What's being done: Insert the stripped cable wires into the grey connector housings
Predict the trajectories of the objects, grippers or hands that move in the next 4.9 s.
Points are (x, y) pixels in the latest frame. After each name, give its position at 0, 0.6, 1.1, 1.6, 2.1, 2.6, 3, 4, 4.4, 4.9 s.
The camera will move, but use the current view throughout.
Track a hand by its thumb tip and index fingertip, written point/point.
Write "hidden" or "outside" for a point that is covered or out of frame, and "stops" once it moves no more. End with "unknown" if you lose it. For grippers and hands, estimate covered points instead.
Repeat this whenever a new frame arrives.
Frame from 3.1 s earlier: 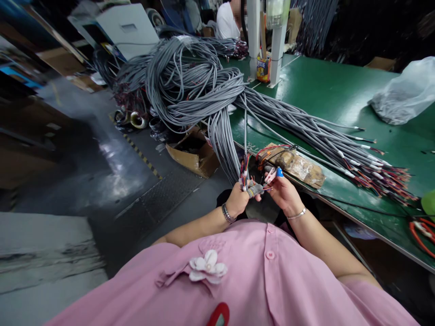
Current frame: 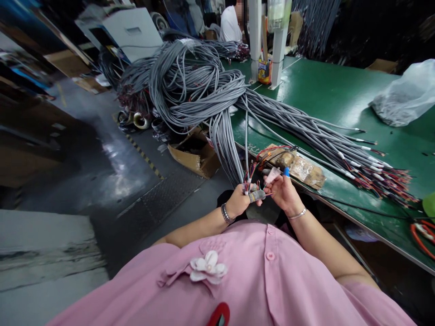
bunch of grey cables with stripped wires: (246, 185) (247, 182) (247, 183) (245, 182) (247, 183) (249, 193) (248, 191) (240, 184) (238, 183) (245, 182)
left hand: (264, 194)/(261, 201) (265, 190)/(262, 198) (265, 191)/(261, 199) (262, 190)/(260, 198) (263, 189)/(261, 196) (264, 201)/(259, 206) (263, 198)/(259, 205) (257, 191)/(258, 195) (256, 189)/(256, 195) (264, 193)/(262, 197)
right hand: (286, 169)/(270, 175) (280, 171)/(270, 174) (284, 170)/(269, 174) (279, 173)/(270, 177) (279, 171)/(270, 175) (267, 193)/(266, 194) (265, 196)/(263, 191) (263, 189)/(264, 191) (266, 190)/(266, 192) (276, 174)/(270, 180)

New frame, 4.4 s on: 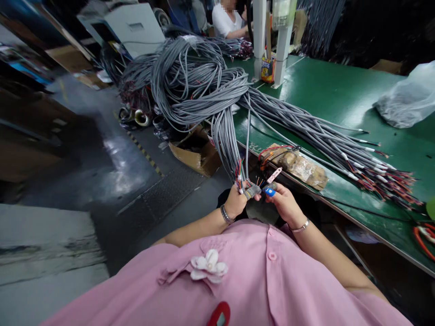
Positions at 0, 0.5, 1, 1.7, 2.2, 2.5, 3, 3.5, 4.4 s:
bunch of grey cables with stripped wires: (240, 182) (247, 182) stops
left hand: (259, 188)/(258, 194) (266, 192)/(264, 196) (268, 192)/(266, 196) (266, 195)/(264, 200) (268, 191)/(265, 197) (268, 191)/(265, 198) (264, 191)/(262, 199) stops
right hand: (269, 190)/(268, 192) (279, 174)/(272, 180) (282, 170)/(274, 173) (284, 172)/(273, 174) (283, 171)/(271, 176) (283, 169)/(272, 173) stops

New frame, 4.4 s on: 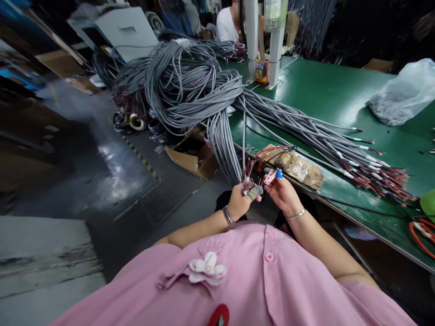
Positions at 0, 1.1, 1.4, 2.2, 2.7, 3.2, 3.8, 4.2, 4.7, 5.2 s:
bunch of grey cables with stripped wires: (245, 184) (244, 181) (246, 183) (238, 185) (222, 187) (212, 193) (249, 200) (253, 209) (238, 201) (218, 189)
left hand: (262, 190)/(261, 194) (259, 184)/(257, 190) (261, 187)/(257, 192) (256, 191)/(255, 196) (245, 191)/(249, 186) (238, 202)/(241, 193) (258, 209)/(260, 206) (256, 217)/(261, 210) (249, 202)/(253, 204) (236, 194)/(241, 186)
right hand: (278, 172)/(271, 174) (277, 173)/(271, 179) (277, 171)/(269, 173) (285, 176)/(273, 182) (287, 193)/(280, 193) (277, 207)/(274, 203) (257, 219)/(256, 207) (256, 219)/(252, 212) (263, 207)/(261, 206) (259, 210)/(261, 209)

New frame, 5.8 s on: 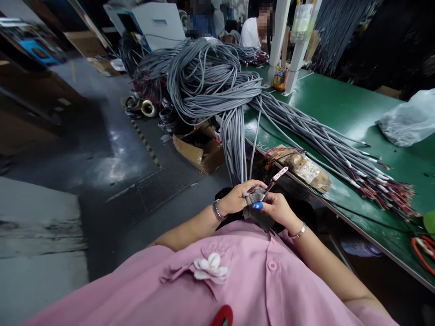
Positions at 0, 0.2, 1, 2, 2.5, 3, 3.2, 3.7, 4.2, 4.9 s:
bunch of grey cables with stripped wires: (249, 192) (247, 187) (248, 189) (244, 178) stops
left hand: (262, 199)/(266, 193) (260, 194)/(262, 190) (261, 199)/(258, 197) (261, 185)/(257, 193) (262, 183)/(259, 189) (264, 187)/(259, 193) (263, 185)/(258, 191) (264, 187)/(259, 193) (264, 186)/(258, 193) (263, 182)/(258, 190)
right hand: (255, 206)/(259, 207) (252, 204)/(258, 206) (262, 189)/(263, 189) (265, 189)/(265, 188) (265, 192)/(266, 193) (268, 188)/(269, 189) (266, 190)/(267, 192) (269, 187)/(269, 188) stops

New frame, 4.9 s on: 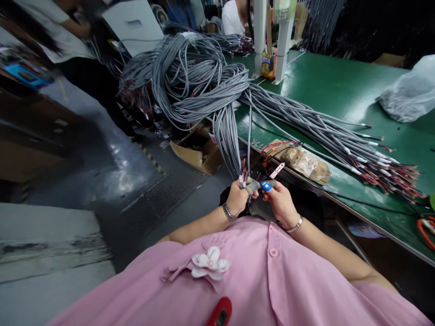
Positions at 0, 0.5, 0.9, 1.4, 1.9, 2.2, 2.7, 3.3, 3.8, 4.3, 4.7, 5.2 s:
bunch of grey cables with stripped wires: (243, 180) (241, 177) (249, 174) (254, 174) (256, 175) (252, 178) stops
left hand: (259, 183)/(256, 190) (258, 182)/(255, 189) (265, 188)/(259, 192) (270, 188)/(263, 191) (271, 189)/(263, 192) (270, 189)/(262, 194) (270, 185)/(263, 192) (270, 186)/(262, 194) (270, 184)/(266, 191) (269, 185)/(263, 194) (266, 182)/(260, 190) (268, 183)/(262, 190)
right hand: (264, 185)/(265, 187) (269, 185)/(269, 188) (283, 169)/(275, 174) (285, 165)/(275, 167) (291, 165)/(275, 170) (284, 168)/(276, 171) (284, 165)/(275, 168) (285, 165)/(274, 167) (286, 166)/(277, 170) (291, 165)/(276, 168) (286, 166)/(277, 171) (285, 166)/(276, 169)

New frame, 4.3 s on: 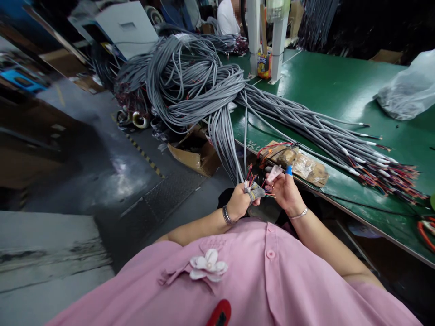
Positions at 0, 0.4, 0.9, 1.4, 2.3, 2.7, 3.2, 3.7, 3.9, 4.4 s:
left hand: (265, 189)/(259, 198) (262, 187)/(256, 194) (264, 187)/(258, 194) (260, 186)/(255, 195) (262, 186)/(257, 195) (260, 190)/(255, 198) (262, 196)/(256, 204) stops
right hand: (287, 168)/(272, 171) (283, 169)/(273, 174) (281, 169)/(273, 172) (281, 170)/(271, 173) (282, 169)/(273, 171) (286, 173)/(269, 180) (264, 192)/(266, 192) (272, 188)/(268, 188) (265, 192)/(267, 192) (265, 191)/(267, 192)

